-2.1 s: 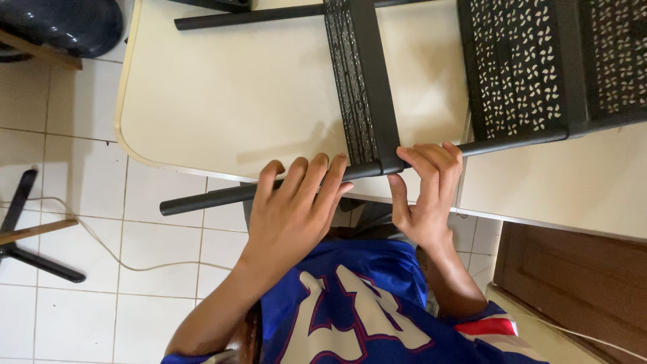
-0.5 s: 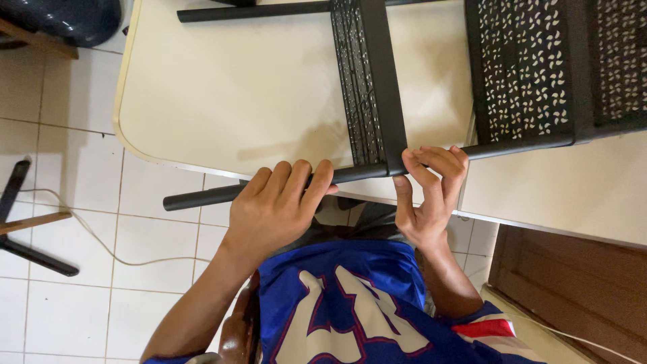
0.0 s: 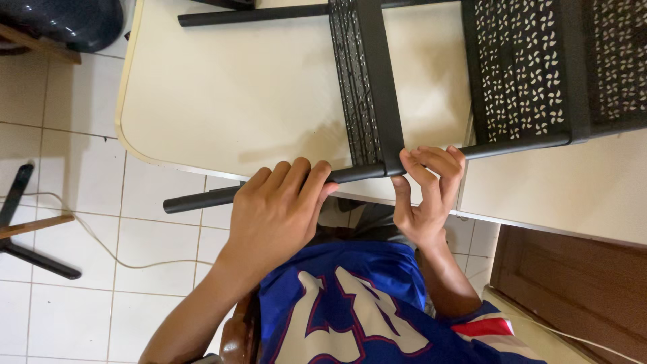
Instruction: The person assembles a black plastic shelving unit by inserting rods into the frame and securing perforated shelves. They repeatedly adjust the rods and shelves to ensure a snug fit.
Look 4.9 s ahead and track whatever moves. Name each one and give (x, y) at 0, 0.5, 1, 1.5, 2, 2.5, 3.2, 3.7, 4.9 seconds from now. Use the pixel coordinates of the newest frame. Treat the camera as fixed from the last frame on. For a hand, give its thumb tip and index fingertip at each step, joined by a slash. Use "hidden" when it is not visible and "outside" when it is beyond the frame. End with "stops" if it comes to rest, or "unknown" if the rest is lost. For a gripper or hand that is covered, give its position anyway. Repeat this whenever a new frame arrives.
left hand: (332, 187)/(317, 174) (326, 178)/(317, 163) (330, 184)/(315, 182) (314, 175)/(324, 160) (329, 185)/(320, 170) (338, 185)/(322, 158) (338, 184)/(309, 190) (354, 189)/(340, 157) (346, 175)/(351, 154)

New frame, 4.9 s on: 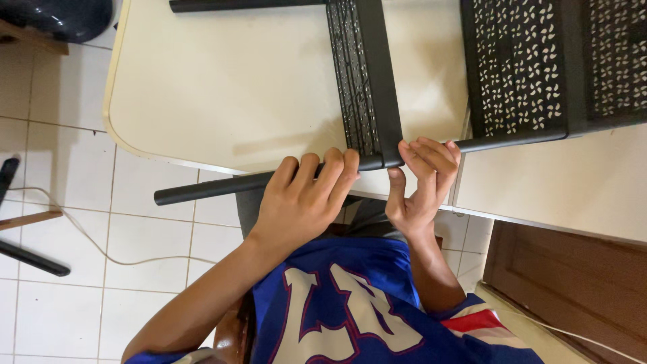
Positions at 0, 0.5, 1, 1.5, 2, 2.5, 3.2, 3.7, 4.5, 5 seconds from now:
left hand: (341, 168)/(346, 147) (359, 169)/(346, 168) (342, 167)/(357, 142) (358, 173)/(349, 166) (334, 169)/(348, 144) (349, 170)/(342, 164) (338, 170)/(326, 152) (340, 170)/(322, 172) (343, 168)/(328, 158) (347, 165)/(328, 161)

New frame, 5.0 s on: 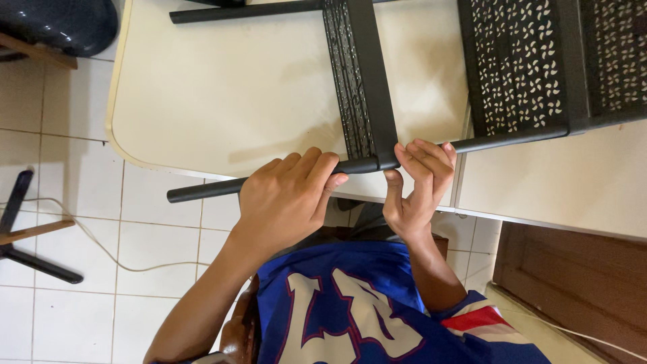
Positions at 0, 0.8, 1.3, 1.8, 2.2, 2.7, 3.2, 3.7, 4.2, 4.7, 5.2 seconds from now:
left hand: (343, 172)/(325, 169) (343, 172)/(319, 177) (339, 173)/(336, 149) (345, 172)/(334, 169) (321, 179)/(338, 147) (341, 180)/(332, 169) (320, 184)/(337, 156) (343, 180)/(337, 165) (336, 180)/(323, 157) (335, 175)/(320, 174) (334, 180)/(319, 161)

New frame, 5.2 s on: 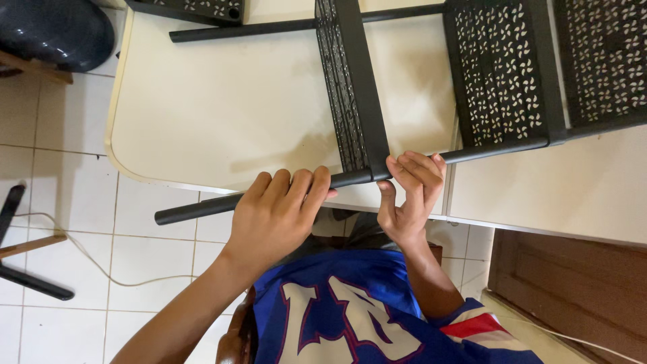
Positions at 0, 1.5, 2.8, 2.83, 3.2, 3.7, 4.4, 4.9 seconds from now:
black plastic shelving unit: (497, 71) (525, 20) stops
black plastic rod: (263, 197) (297, 117) stops
black perforated shelf tray: (188, 9) (188, 9) outside outside outside outside outside (210, 57)
left hand: (331, 190)/(317, 171) (190, 81)/(160, 55) outside outside outside outside (101, 85)/(79, 65) (176, 155)/(151, 136)
right hand: (383, 176)/(391, 162) (311, 61)/(308, 12) outside outside outside (235, 4)/outside (285, 70)/(263, 5) (345, 69)/outside

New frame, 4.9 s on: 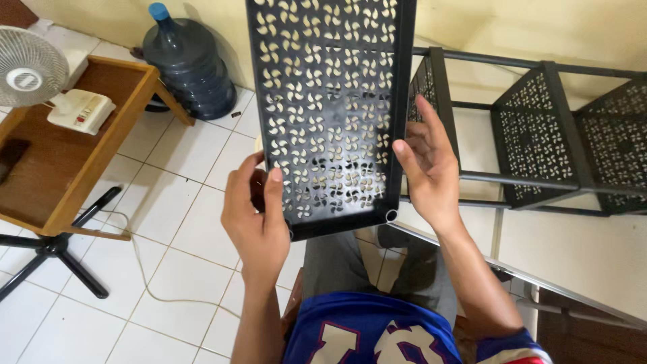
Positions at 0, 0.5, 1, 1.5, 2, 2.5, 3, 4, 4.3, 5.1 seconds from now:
black perforated shelf tray: (334, 111) (390, 185) (407, 199) (411, 199) (495, 181) (478, 187) (423, 189) (423, 189) (422, 189) (353, 167)
left hand: (275, 170)/(264, 155) (339, 216)/(332, 205) (349, 217)/(347, 204) (352, 215)/(354, 202) (441, 247)/(435, 199) (457, 294)/(461, 233) (381, 249)/(383, 218) (368, 215)/(370, 198) (366, 216)/(368, 199) (299, 204)/(312, 188)
right hand: (396, 144)/(420, 98) (437, 206)/(442, 184) (451, 228)/(454, 209) (456, 230)/(457, 210) (509, 267)/(498, 231) (458, 283)/(463, 225) (414, 235)/(418, 210) (445, 230)/(465, 208) (444, 231)/(464, 210) (401, 257)/(420, 209)

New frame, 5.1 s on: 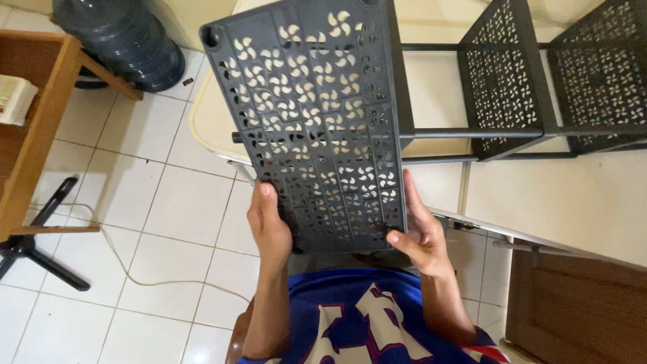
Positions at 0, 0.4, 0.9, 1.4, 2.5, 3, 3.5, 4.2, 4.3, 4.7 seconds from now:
black plastic shelving unit: (499, 79) (499, 79) (499, 79) (504, 103) (539, 122) (532, 122) (534, 123) (530, 124) stops
black plastic rod: (315, 138) (315, 138) (315, 138) (295, 167) (343, 182) (341, 183) (343, 184) (351, 183) (349, 183) (339, 179)
black perforated shelf tray: (318, 136) (254, 125) (205, 115) (230, 114) (267, 110) (267, 113) (271, 114) stops
left hand: (263, 185)/(279, 163) (234, 179)/(197, 156) (283, 223)/(257, 187) (259, 221)/(232, 192) (284, 200)/(253, 173) (287, 201)/(261, 182) (292, 201)/(268, 182) stops
right hand: (387, 231)/(405, 174) (334, 223)/(351, 164) (256, 221)/(271, 146) (248, 240)/(243, 147) (298, 201)/(295, 177) (301, 199)/(296, 177) (301, 198)/(299, 178) (301, 192)/(313, 186) (302, 192)/(311, 187) (298, 193)/(306, 173)

